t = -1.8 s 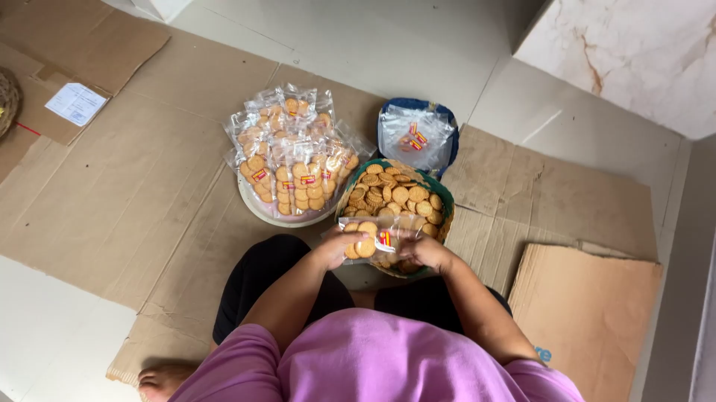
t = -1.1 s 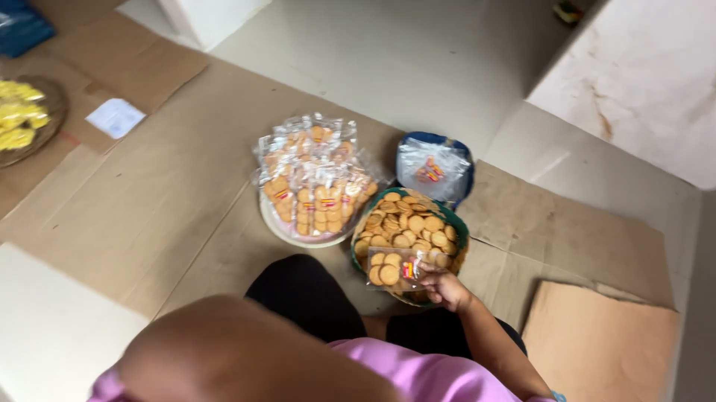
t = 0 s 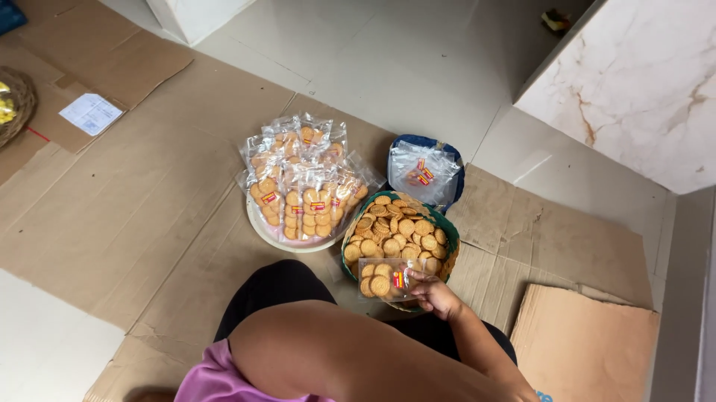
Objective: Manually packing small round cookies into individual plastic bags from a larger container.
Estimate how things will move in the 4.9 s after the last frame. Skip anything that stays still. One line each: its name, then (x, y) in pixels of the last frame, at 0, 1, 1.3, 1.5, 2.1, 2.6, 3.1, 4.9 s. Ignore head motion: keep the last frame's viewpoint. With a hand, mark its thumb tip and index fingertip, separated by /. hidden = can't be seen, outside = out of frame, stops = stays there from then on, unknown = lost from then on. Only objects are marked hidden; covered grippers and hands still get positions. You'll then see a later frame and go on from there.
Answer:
clear plastic cookie bag with red and yellow label: (389, 279) (397, 259) (393, 266) (389, 259) (377, 231) (370, 235) (379, 243) (394, 249)
small round cookie: hidden hidden hidden hidden hidden (431, 244) (410, 241) (414, 259)
left hand: (386, 387)/(524, 352) (359, 237)/(358, 232) (381, 259)/(385, 244) (379, 256)/(378, 252) (358, 233)/(359, 229) (351, 238)/(351, 229) (360, 244)/(358, 232) (311, 396)/outside
right hand: (411, 292)/(403, 268) (424, 278)/(417, 248) (420, 282)/(410, 251) (419, 270)/(409, 257) (402, 284)/(393, 264) (428, 252)/(437, 241) (419, 236)/(415, 231) (415, 263)/(412, 247)

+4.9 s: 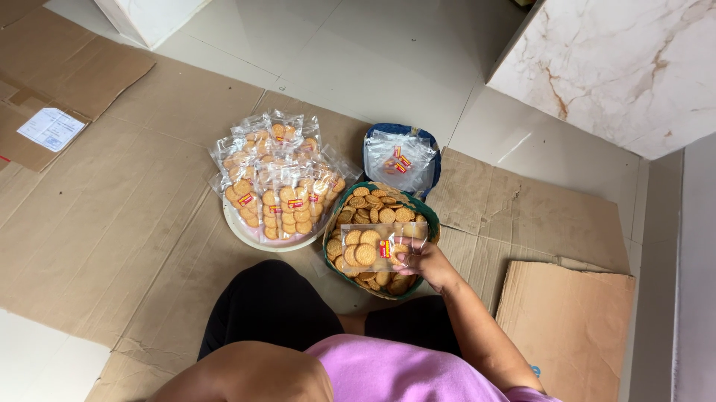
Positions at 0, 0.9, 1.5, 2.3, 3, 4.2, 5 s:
clear plastic cookie bag with red and yellow label: (378, 247) (373, 245) (385, 276) (379, 274) (378, 269) (366, 261) (354, 221)
small round cookie: (398, 254) (395, 245) (396, 268) (382, 263) (379, 266) hidden hidden
left hand: outside (359, 253)/(361, 243) (371, 289)/(379, 273) (380, 293)/(378, 278) (383, 289)/(382, 270) (372, 272)/(370, 260) (358, 228)/(361, 221)
right hand: (400, 258)/(396, 242) (397, 260)/(397, 233) (407, 272)/(393, 260) (388, 271)/(387, 256) (389, 272)/(393, 258) (380, 246)/(380, 242) (389, 274)/(388, 263)

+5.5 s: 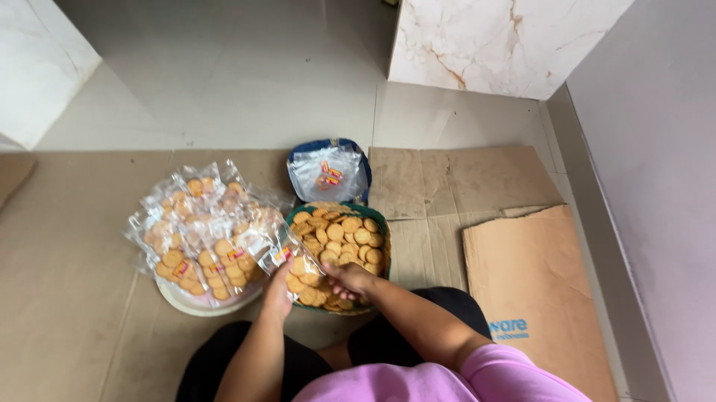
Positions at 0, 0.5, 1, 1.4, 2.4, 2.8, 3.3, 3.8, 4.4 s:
clear plastic cookie bag with red and yellow label: (291, 259) (265, 263) (272, 257) (267, 221) (297, 261) (314, 266) (335, 278) stops
small round cookie: hidden hidden hidden hidden hidden hidden (327, 243) (331, 263) hidden
left hand: (290, 258)/(288, 257) (263, 261)/(268, 253) (274, 255)/(282, 243) (274, 224)/(287, 218) (315, 275)/(302, 260) (331, 286)/(318, 268) (341, 297)/(335, 277) (341, 298)/(335, 278) (343, 292)/(338, 278)
right hand: (323, 263)/(331, 285) (379, 314)/(404, 323) (384, 305)/(373, 314) (383, 357)/(383, 360) (346, 312)/(341, 297) (361, 284)/(361, 280) (331, 248)/(330, 232) (341, 280)/(336, 271) (340, 276)/(336, 270)

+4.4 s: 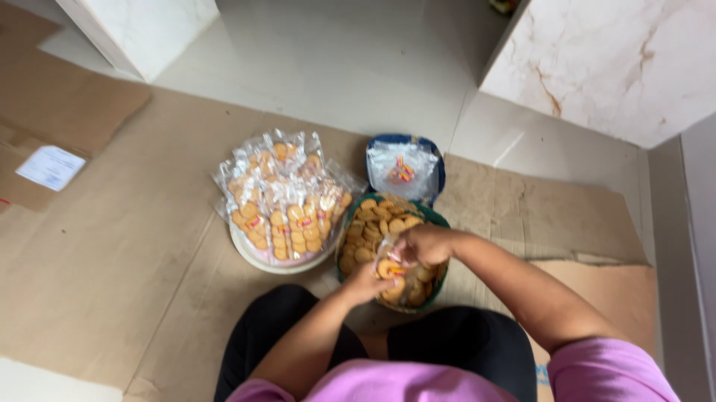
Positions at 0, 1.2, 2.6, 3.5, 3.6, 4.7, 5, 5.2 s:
clear plastic cookie bag with red and yellow label: (393, 271) (392, 264) (389, 269) (373, 242) (377, 234) (368, 245) (370, 246) (379, 251)
left hand: (400, 285)/(397, 270) (398, 277)/(394, 266) (397, 278)/(393, 262) (370, 232)/(384, 231) (372, 226)/(387, 222) (372, 251)/(367, 241) (373, 250)/(369, 244) (384, 258)/(378, 247)
right hand: (404, 268)/(400, 261) (405, 261)/(399, 256) (408, 257)/(398, 258) (408, 258)/(412, 272) (405, 261)/(415, 277) (401, 296)/(400, 278) (401, 295)/(398, 286) (414, 281)/(411, 275)

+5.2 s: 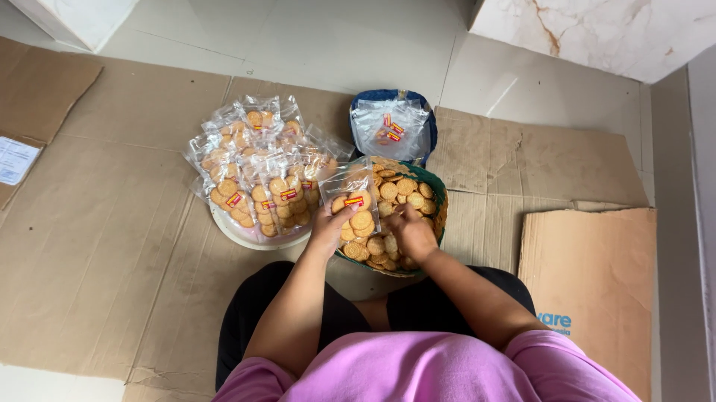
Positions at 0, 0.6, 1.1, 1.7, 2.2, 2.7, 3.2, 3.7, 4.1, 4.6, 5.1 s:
clear plastic cookie bag with red and yellow label: (352, 201) (370, 217) (377, 227) (371, 225) (364, 216) (352, 203) (331, 206) (361, 217) (347, 209) (363, 218) (370, 227)
small round cookie: hidden (370, 186) (380, 205) (360, 210) (354, 206) (337, 193) (316, 196) (351, 205) (333, 199) (354, 206) (362, 216)
left hand: (358, 208)/(351, 198) (375, 225)/(371, 211) (382, 236)/(379, 219) (373, 224)/(373, 218) (367, 216)/(365, 210) (348, 202)/(347, 196) (336, 202)/(325, 191) (363, 220)/(359, 205) (349, 204)/(346, 197) (368, 219)/(364, 207) (375, 232)/(374, 215)
right hand: (391, 228)/(388, 223) (378, 190)/(377, 179) (382, 204)/(382, 195) (368, 202)/(367, 196) (310, 290)/(305, 285) (326, 324)/(300, 337) (395, 234)/(392, 225) (385, 243)/(382, 226) (392, 240)/(389, 221) (418, 190)/(419, 187) (407, 182)/(415, 165)

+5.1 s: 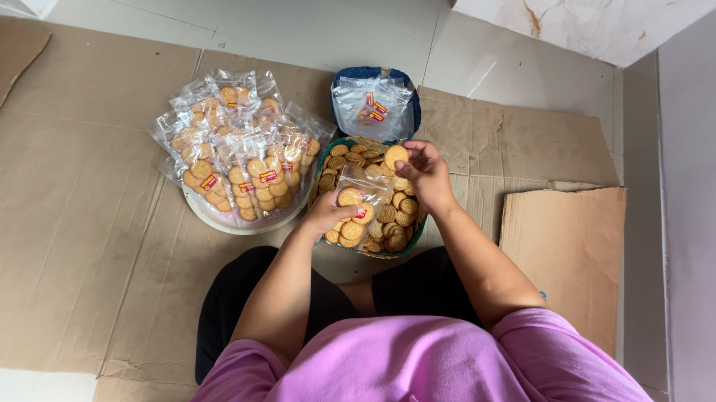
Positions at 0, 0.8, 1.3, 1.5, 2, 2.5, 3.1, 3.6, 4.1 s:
clear plastic cookie bag with red and yellow label: (358, 209) (360, 217) (360, 216) (357, 214) (347, 219) (346, 229) (358, 205) (363, 202) (380, 211)
small round cookie: (396, 157) (378, 200) (378, 204) (373, 199) hidden hidden hidden hidden hidden
left hand: (363, 214)/(361, 196) (365, 223)/(364, 208) (366, 219)/(364, 201) (364, 216)/(360, 196) (361, 218)/(359, 204) (362, 223)/(357, 214) (349, 179)/(354, 178) (341, 178)/(341, 179) (365, 191)/(363, 186)
right hand: (397, 162)/(404, 144) (378, 196)/(378, 198) (372, 200)/(373, 197) (369, 196)/(368, 187) (370, 206)/(363, 203) (370, 224)/(366, 217) (372, 175)/(367, 182) (377, 175)/(379, 185) (380, 172)/(381, 180)

